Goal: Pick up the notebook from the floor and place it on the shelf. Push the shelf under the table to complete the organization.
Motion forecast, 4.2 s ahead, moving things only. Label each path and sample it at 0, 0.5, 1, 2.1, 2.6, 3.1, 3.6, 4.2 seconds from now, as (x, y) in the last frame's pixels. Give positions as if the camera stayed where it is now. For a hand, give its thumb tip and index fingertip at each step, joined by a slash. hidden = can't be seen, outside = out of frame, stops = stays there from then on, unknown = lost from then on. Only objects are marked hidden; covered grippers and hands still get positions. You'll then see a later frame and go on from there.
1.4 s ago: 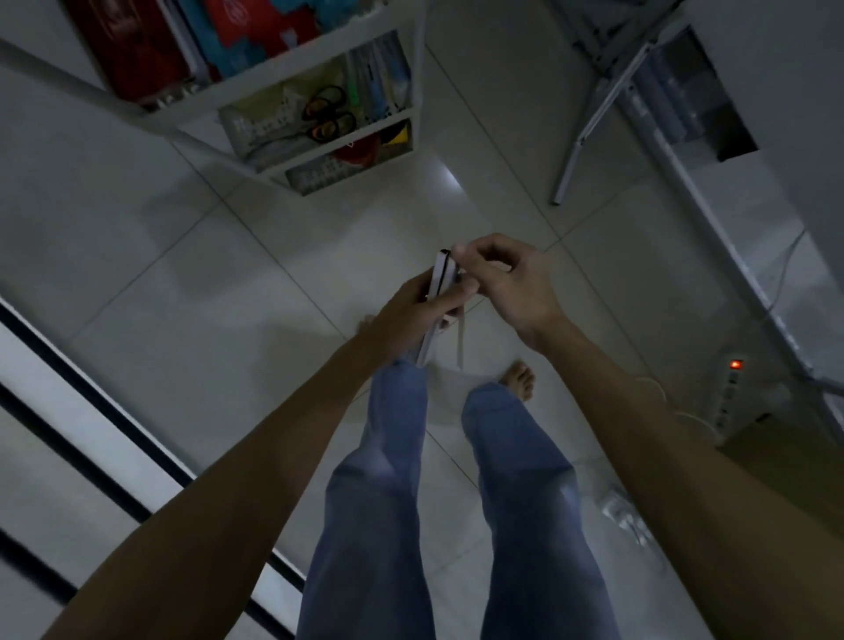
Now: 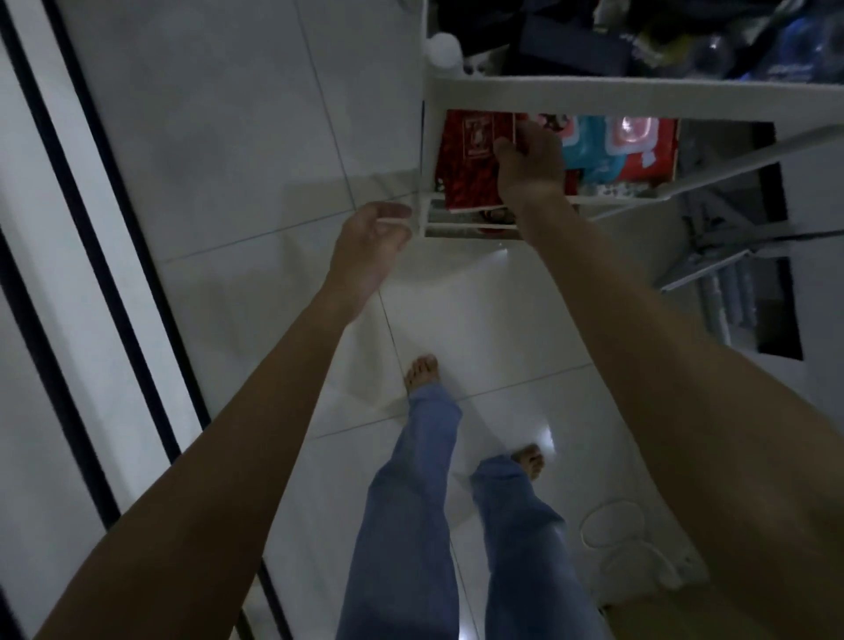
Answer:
white tiered shelf rack with stationery: (593, 112) (593, 112) (593, 112) outside outside outside outside outside
left hand: (407, 229)/(413, 213) (430, 228)/(436, 211) (443, 222)/(448, 207) (570, 114)/outside (635, 29)/outside outside outside outside
right hand: (503, 142)/(497, 137) (495, 162)/(498, 144) (506, 150)/(498, 161) outside outside outside outside outside

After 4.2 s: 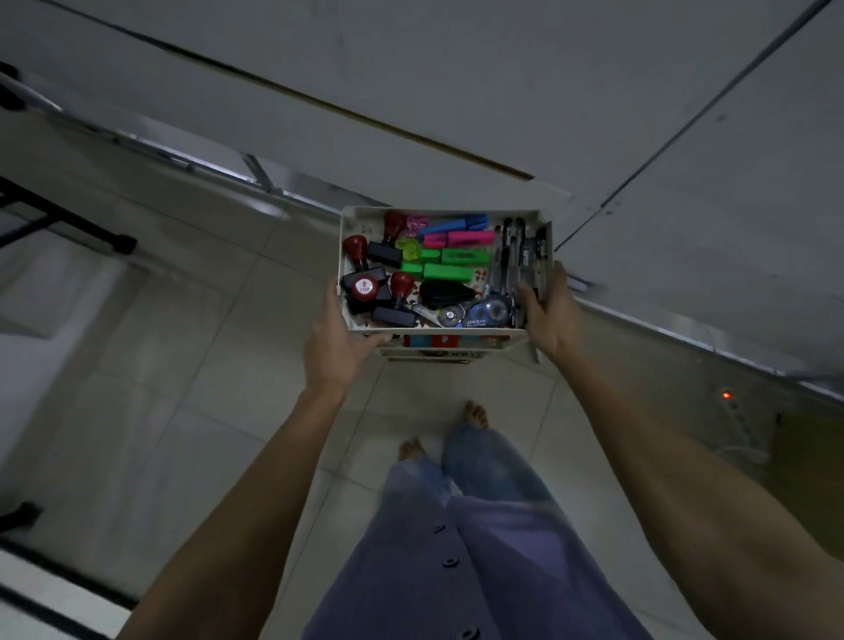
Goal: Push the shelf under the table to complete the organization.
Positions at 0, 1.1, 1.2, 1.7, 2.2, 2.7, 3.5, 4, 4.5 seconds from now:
white tiered shelf rack with stationery: (444, 278) (488, 249) (488, 248) (494, 240) (486, 222) (488, 221) (488, 218) (488, 218) (483, 225)
left hand: (394, 335)/(341, 285) (430, 244)/(424, 182) (426, 233)/(426, 175) (430, 211)/(416, 152) (437, 204)/(409, 158) (431, 188)/(416, 137) (404, 313)/(411, 306) (431, 296)/(434, 290) (444, 287)/(444, 282)
right hand: (522, 283)/(548, 264) (562, 274)/(599, 274) (554, 273)/(591, 276) (561, 229)/(593, 236) (569, 193)/(596, 185) (568, 202)/(602, 195) (483, 324)/(484, 321) (470, 309)/(477, 295) (471, 297)/(475, 294)

